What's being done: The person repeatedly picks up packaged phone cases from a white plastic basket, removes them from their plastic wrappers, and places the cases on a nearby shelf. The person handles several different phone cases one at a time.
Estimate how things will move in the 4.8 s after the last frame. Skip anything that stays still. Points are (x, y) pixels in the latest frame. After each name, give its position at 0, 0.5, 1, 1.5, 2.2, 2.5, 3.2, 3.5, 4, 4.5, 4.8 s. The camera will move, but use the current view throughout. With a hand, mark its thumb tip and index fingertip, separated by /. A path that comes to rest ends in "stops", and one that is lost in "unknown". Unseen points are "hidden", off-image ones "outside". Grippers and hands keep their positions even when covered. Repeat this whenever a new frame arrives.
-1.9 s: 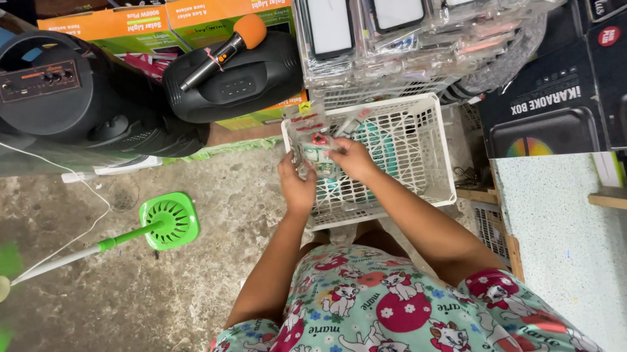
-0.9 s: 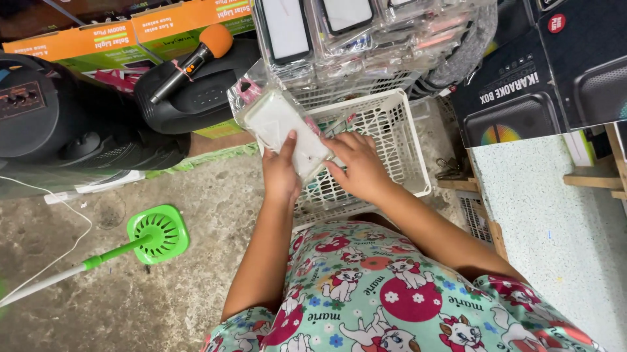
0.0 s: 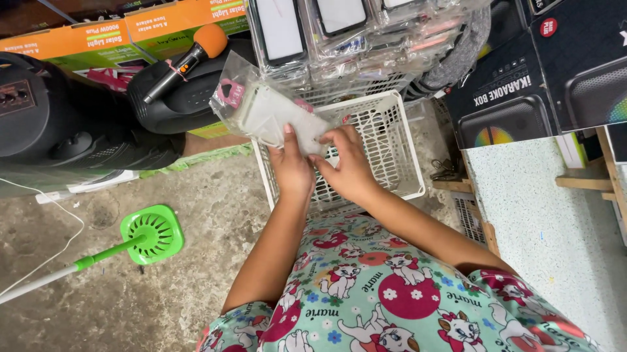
clear phone case with white insert: (284, 123) (276, 126) (285, 131) (288, 135) (280, 139) (286, 139) (300, 138) (299, 138) (306, 139) (310, 141) (313, 146)
clear plastic wrapper with pink label: (271, 113) (262, 118) (271, 123) (276, 128) (270, 136) (275, 134) (289, 132) (290, 131) (296, 135) (298, 136) (303, 142)
left hand: (285, 127)/(280, 115) (284, 132)/(270, 114) (294, 138)/(276, 125) (297, 141)/(284, 131) (277, 139)/(275, 133) (290, 137)/(278, 128) (298, 138)/(297, 127) (256, 131)/(265, 118) (248, 137)/(252, 124) (261, 128)/(256, 120) (269, 133)/(266, 124)
right hand: (314, 159)/(324, 140) (318, 164)/(320, 156) (326, 154)/(324, 145) (327, 147)/(330, 142) (338, 153)/(332, 149) (335, 151)/(330, 147) (337, 155)/(334, 153) (336, 160)/(335, 161) (353, 143)/(347, 144) (348, 144)/(348, 149) (354, 147)/(347, 137)

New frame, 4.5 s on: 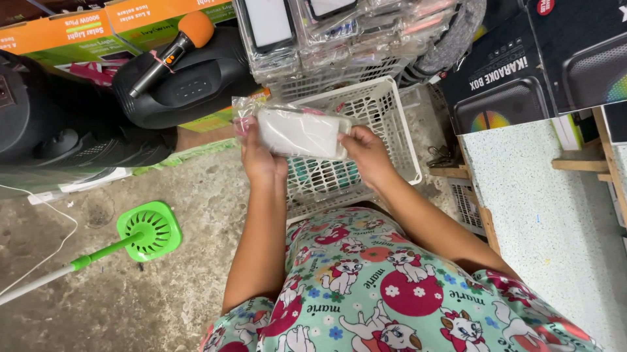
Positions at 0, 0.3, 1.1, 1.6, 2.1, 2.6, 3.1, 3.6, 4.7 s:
clear phone case with white insert: (303, 134) (306, 140) (300, 140) (307, 142) (307, 141) (319, 138) (320, 135) (348, 157) (328, 137)
clear plastic wrapper with pink label: (290, 130) (295, 136) (289, 137) (294, 138) (292, 138) (285, 136) (278, 129) (270, 127) (293, 116)
left hand: (252, 123)/(247, 115) (260, 127)/(257, 118) (251, 134)/(250, 126) (256, 128)/(256, 120) (256, 135)/(260, 122) (249, 135)/(252, 129) (258, 129)/(271, 115) (244, 128)/(257, 112) (287, 124)/(309, 113)
right hand: (341, 137)/(341, 141) (348, 139)/(340, 130) (342, 146)/(331, 134) (346, 136)/(340, 139) (342, 155)/(337, 132) (354, 134)/(353, 136) (353, 137)/(351, 137) (377, 169)/(375, 167) (353, 157)/(354, 157)

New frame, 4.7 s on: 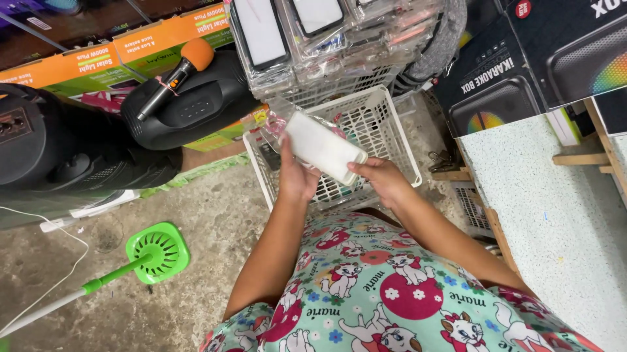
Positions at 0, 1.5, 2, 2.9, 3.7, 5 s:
clear phone case with white insert: (324, 148) outside outside outside outside hidden
clear plastic wrapper with pink label: (289, 129) outside outside outside outside hidden
black-rimmed phone case: hidden hidden hidden (312, 137) (284, 160) (272, 153)
clear plastic wrapper with printed logo: hidden hidden hidden (311, 132) (280, 152) (265, 145)
left hand: (283, 137)/(304, 125) outside outside (311, 24)/(293, 12) (279, 167)/(258, 153) (283, 162)/(281, 159)
right hand: (350, 166)/(351, 165) outside outside (409, 35)/(409, 27) (297, 160)/(300, 140) (296, 158)/(292, 142)

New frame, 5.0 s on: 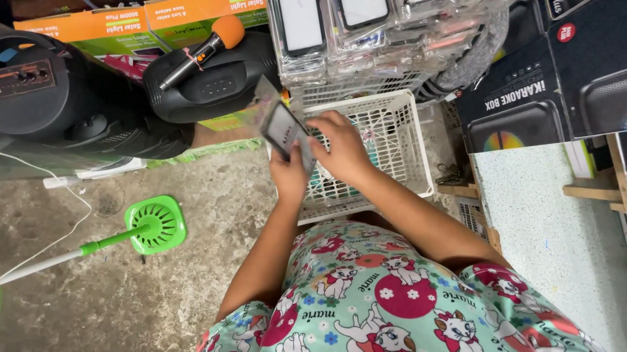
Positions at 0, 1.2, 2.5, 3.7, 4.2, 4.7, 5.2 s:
black-rimmed phone case: (286, 132) (282, 125) (290, 127) (320, 146) (328, 146) (329, 152) (346, 167)
clear plastic wrapper with printed logo: (280, 123) (273, 117) (278, 122) (310, 139) (300, 127) (305, 134) (276, 125)
left hand: (295, 144)/(293, 141) (286, 120)/(282, 114) (255, 144)/(274, 123) (263, 132)/(270, 125) (263, 122)/(278, 111) (276, 122)/(293, 115) (248, 122)/(261, 109)
right hand: (311, 140)/(309, 123) (327, 174)/(331, 141) (329, 151)/(328, 144) (348, 167)/(348, 164) (355, 168)/(358, 168) (353, 166)/(361, 174) (370, 176)/(367, 177)

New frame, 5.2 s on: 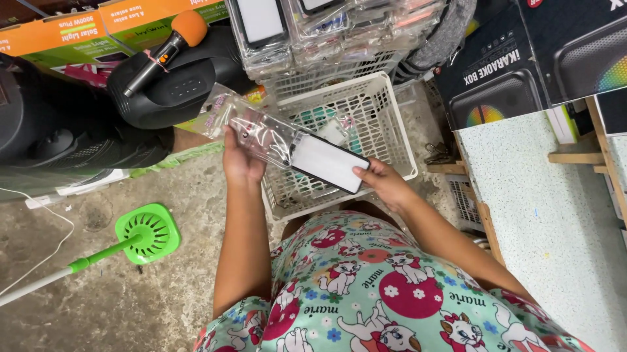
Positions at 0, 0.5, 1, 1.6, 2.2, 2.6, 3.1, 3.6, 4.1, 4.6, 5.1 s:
black-rimmed phone case: (329, 163) (337, 144) (294, 133) (296, 134) (338, 91) outside outside outside outside outside outside
clear plastic wrapper with printed logo: (253, 127) (245, 123) (257, 108) (254, 110) (336, 142) outside outside outside outside stops
left hand: (224, 127)/(237, 112) (226, 123)/(241, 113) (251, 128)/(274, 114) (260, 126)/(273, 116) (298, 71)/(303, 70) outside outside outside outside outside (337, 139)/(334, 130)
right hand: (355, 169)/(352, 170) (370, 158)/(369, 162) (325, 147)/(327, 155) (336, 148)/(341, 153) (386, 122)/(379, 124) (446, 34)/(445, 32) outside outside outside (416, 62)/(411, 55) (359, 138)/(357, 137)

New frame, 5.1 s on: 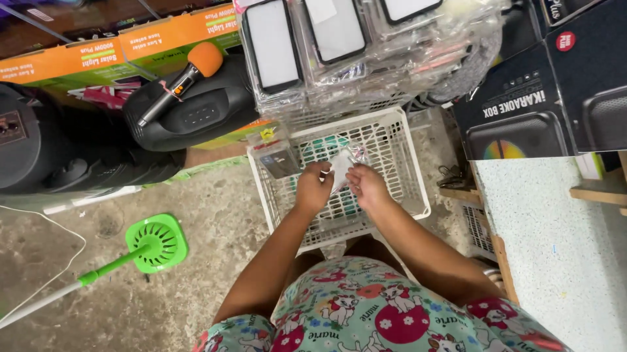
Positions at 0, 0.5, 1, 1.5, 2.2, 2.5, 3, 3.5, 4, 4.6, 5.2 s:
packaged clear phone case with pink label: (342, 168) (343, 164) (335, 178) (333, 173) (300, 156) (294, 153) (294, 153) (292, 154) (295, 152) (295, 154) (280, 140)
left hand: (331, 173)/(328, 164) (331, 187)/(316, 165) (330, 191)/(320, 185) (326, 187)/(326, 184) (309, 167)/(307, 152) (305, 164)/(301, 148) (304, 164)/(299, 146) (303, 163)/(299, 147) (300, 156)/(299, 143) (306, 155)/(302, 141) (286, 148)/(281, 133)
right hand: (355, 168)/(354, 167) (343, 178)/(341, 182) (341, 187)/(339, 181) (349, 187)/(346, 176) (351, 185)/(351, 156) (344, 193)/(339, 172) (349, 184)/(350, 175) (344, 192)/(344, 186) (346, 205)/(344, 203) (336, 205)/(330, 201) (338, 226)/(340, 206)

